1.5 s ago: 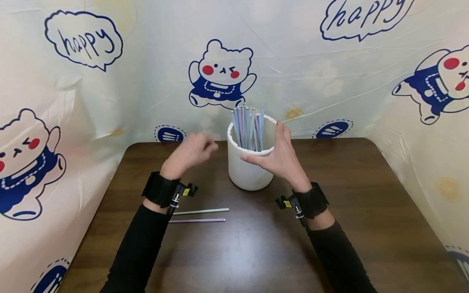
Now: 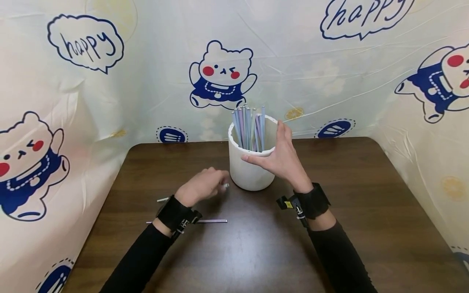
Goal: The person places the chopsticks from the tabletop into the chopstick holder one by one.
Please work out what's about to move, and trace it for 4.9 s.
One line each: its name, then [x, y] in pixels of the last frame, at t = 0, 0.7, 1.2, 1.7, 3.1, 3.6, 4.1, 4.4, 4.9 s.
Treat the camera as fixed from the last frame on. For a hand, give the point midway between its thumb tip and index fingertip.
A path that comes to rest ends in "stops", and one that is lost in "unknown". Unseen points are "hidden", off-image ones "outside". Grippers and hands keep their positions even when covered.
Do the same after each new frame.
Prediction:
pale green chopstick: [193, 193] [220, 123] hidden hidden [248, 127] hidden hidden hidden hidden
left hand: [222, 189] [217, 129] unknown

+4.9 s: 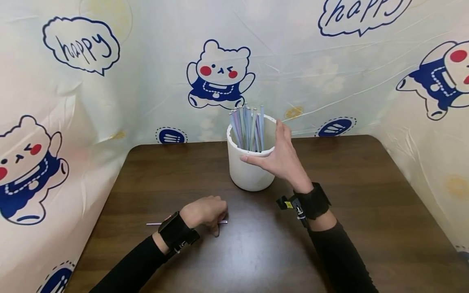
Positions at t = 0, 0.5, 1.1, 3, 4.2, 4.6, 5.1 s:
purple chopstick: [187, 223] [187, 222] [184, 192] [233, 71] [241, 127] [241, 129] hidden
left hand: [214, 233] [218, 225] [221, 194] [240, 23] [244, 107] [243, 109] [239, 110]

